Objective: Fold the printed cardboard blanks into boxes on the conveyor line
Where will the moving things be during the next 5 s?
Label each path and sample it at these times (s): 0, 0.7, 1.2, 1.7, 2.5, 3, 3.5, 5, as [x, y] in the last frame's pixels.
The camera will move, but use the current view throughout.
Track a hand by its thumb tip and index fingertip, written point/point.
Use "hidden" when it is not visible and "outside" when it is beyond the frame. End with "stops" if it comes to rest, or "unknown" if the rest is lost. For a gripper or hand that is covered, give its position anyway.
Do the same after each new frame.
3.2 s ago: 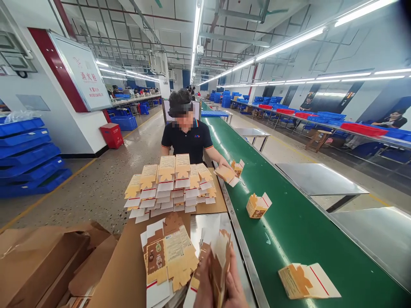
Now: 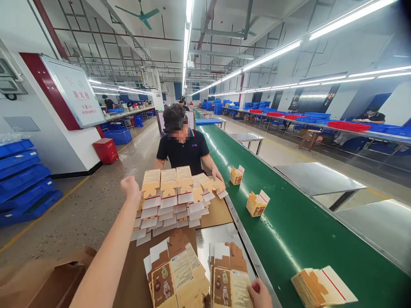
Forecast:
printed cardboard box blank: [231, 281] [235, 295] [233, 302] [219, 303] [132, 265] [135, 196] stops
printed cardboard box blank: hidden hidden hidden hidden [233, 286] [233, 286] [243, 282] [230, 286]
left hand: [135, 173]/[134, 174] [216, 290]/[201, 273] outside/[212, 280] unknown
right hand: [247, 281]/[254, 289] [259, 294]/[255, 285] outside/[237, 279] outside/[228, 291] [236, 281]/[232, 271] [237, 286]/[239, 288] [253, 274]/[256, 281] [236, 299]/[228, 293]

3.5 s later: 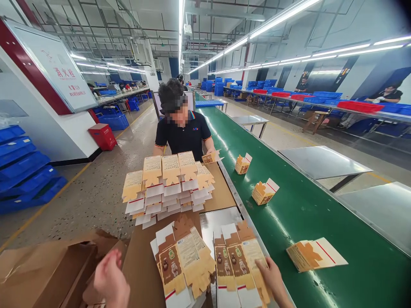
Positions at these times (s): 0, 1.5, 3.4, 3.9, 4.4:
printed cardboard box blank: [247, 264] [242, 286] [130, 173] stops
printed cardboard box blank: hidden hidden [243, 254] [238, 277] outside
right hand: [258, 256]/[260, 261] [250, 295]/[239, 285] [254, 252]/[250, 249] [261, 283]/[243, 260] outside/[245, 270]

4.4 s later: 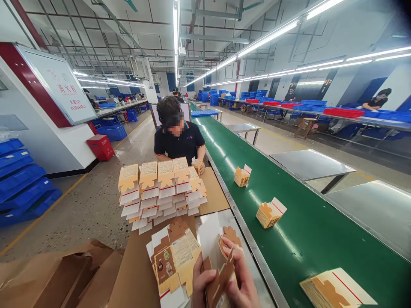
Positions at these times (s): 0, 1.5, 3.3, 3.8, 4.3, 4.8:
printed cardboard box blank: [220, 274] [221, 225] [196, 165] stops
left hand: [212, 288]/[214, 274] [185, 252]/[186, 252] unknown
right hand: [235, 278]/[225, 251] [226, 230]/[226, 222] unknown

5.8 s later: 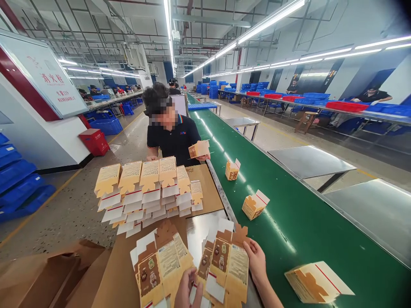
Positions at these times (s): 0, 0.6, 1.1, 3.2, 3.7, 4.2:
printed cardboard box blank: [228, 265] [217, 299] [204, 300] [193, 175] stops
printed cardboard box blank: hidden hidden hidden [221, 270] [228, 281] [215, 283]
right hand: [242, 239]/[241, 242] outside/[223, 263] outside/[208, 288] [231, 266]/[239, 274] [245, 281]/[233, 267] outside/[218, 286]

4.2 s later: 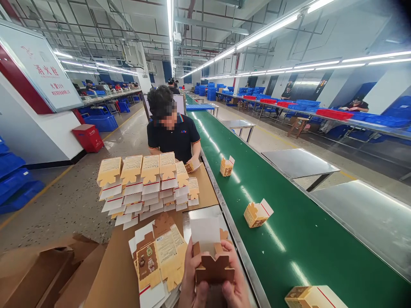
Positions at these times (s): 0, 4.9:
printed cardboard box blank: [211, 255] [215, 185]
left hand: [200, 276]/[204, 257] [211, 264]/[208, 246]
right hand: [226, 280]/[213, 258] [227, 249]/[233, 246]

